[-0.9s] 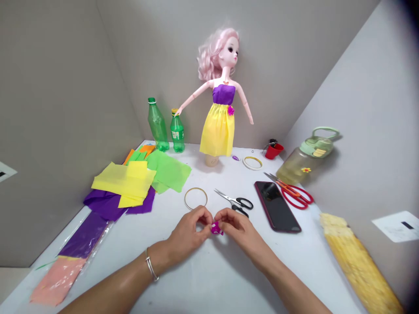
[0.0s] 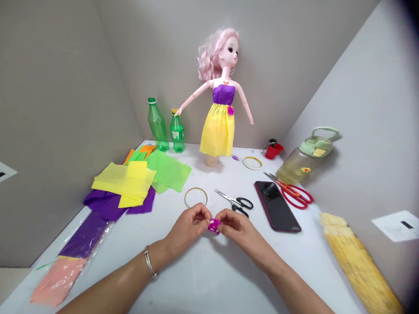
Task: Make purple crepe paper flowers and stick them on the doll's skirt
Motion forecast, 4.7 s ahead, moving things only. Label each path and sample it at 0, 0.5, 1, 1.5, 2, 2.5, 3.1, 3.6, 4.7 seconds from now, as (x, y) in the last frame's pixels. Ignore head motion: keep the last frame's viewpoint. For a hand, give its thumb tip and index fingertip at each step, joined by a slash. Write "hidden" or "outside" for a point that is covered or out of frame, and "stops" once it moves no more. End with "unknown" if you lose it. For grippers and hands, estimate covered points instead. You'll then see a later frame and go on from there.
magenta crepe paper flower: (214, 226) (216, 233) (217, 229) (216, 229) (217, 225) (219, 222) (216, 219) (214, 217) (212, 229)
left hand: (213, 222)/(208, 223) (216, 227)/(211, 228) (215, 224)/(214, 225) (213, 222)/(213, 225) (207, 213)/(205, 217) (210, 212)/(211, 217) (215, 220)/(213, 220) stops
right hand: (216, 226)/(216, 226) (216, 226)/(216, 231) (218, 222)/(218, 227) (218, 224)/(218, 230) (221, 219)/(221, 223) (222, 217)/(223, 221) (224, 213)/(219, 219) (219, 220)/(219, 222) (215, 230)/(215, 232)

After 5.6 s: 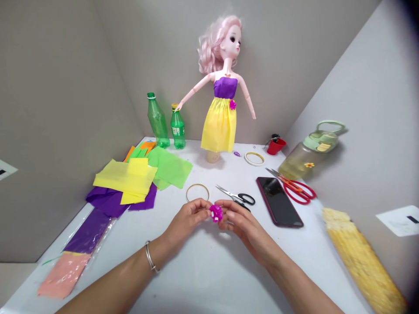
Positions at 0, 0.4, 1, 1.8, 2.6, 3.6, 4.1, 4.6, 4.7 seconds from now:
magenta crepe paper flower: (216, 213) (217, 208) (221, 211) (222, 209) (221, 211) (223, 209) (225, 206) (217, 218) (215, 220)
left hand: (213, 212)/(213, 214) (213, 209)/(211, 210) (217, 213)/(216, 213) (213, 216)/(216, 215) (213, 215)/(216, 216) (208, 210)/(208, 213) (208, 210)/(210, 211) (216, 217)/(214, 203) (215, 216)/(213, 202)
right hand: (225, 211)/(218, 207) (213, 224)/(210, 213) (218, 218)/(220, 220) (219, 215)/(218, 218) (217, 217)/(218, 222) (220, 215)/(221, 218) (223, 212)/(222, 215) (217, 225)/(219, 229) (216, 227)/(219, 232)

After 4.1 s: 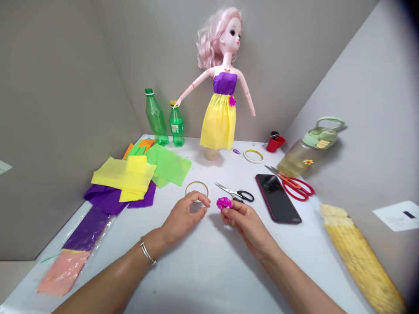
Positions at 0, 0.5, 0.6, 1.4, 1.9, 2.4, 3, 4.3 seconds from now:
magenta crepe paper flower: (224, 203) (216, 215) (214, 217) (210, 215) (215, 210) stops
left hand: (207, 207)/(209, 208) (215, 214)/(213, 200) (214, 213)/(212, 200) (211, 212)/(211, 200) (212, 209)/(211, 207) (212, 213)/(215, 213) stops
right hand: (222, 209)/(221, 211) (217, 222)/(219, 226) (216, 223)/(218, 229) (215, 220)/(215, 219) (221, 216)/(221, 217) stops

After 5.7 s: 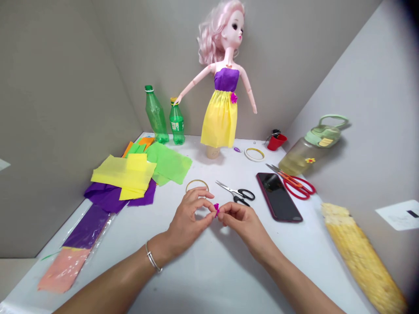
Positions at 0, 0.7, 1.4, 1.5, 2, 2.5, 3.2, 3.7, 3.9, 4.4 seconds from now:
left hand: (213, 211)/(215, 215) (214, 211)/(214, 214) (213, 210)/(212, 213) (212, 210)/(211, 213) (207, 201)/(207, 201) (212, 205)/(213, 204) (199, 205)/(211, 210) (206, 208)/(216, 214) stops
right hand: (219, 215)/(218, 218) (219, 215)/(219, 218) (220, 214)/(219, 217) (221, 213)/(220, 216) (228, 205)/(228, 210) (225, 207)/(225, 212) (232, 201)/(234, 207) (232, 209)/(232, 217) (233, 212)/(228, 213) (230, 213)/(226, 219)

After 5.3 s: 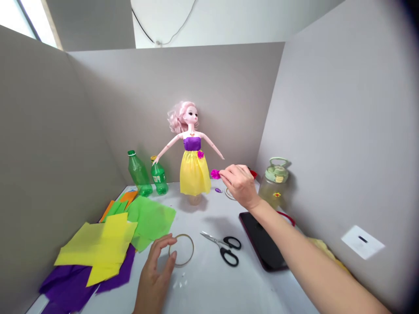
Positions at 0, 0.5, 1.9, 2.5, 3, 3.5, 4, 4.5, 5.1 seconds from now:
magenta crepe paper flower: (215, 174) (207, 171) (204, 168) stops
left hand: (174, 251)/(174, 242) (175, 256)/(175, 248) (176, 252)/(175, 246) (177, 253)/(176, 248) (178, 253)/(178, 249) (179, 253)/(178, 249) (180, 252)/(179, 249) (179, 254)/(179, 250) (168, 245)/(171, 240)
right hand: (223, 174)/(220, 175) (216, 169)/(212, 173) (210, 165)/(208, 168) (212, 165)/(209, 167) (206, 168)/(203, 168) (208, 170)/(204, 167) (206, 168)/(205, 167) (206, 169)/(205, 166) (225, 201)/(225, 211)

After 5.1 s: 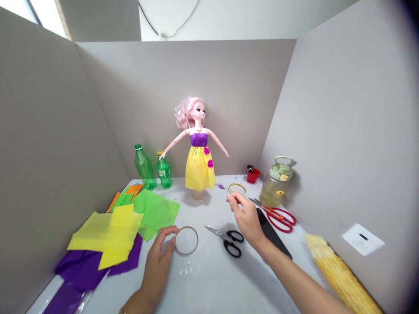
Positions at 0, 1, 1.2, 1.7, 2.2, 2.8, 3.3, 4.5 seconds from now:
right hand: (231, 197)/(230, 206) (187, 269)/(182, 275) (186, 278)/(183, 287) (195, 270)/(194, 277) (188, 276)/(184, 284) (193, 263)/(189, 269) (190, 278)/(183, 282) (194, 268)/(192, 272)

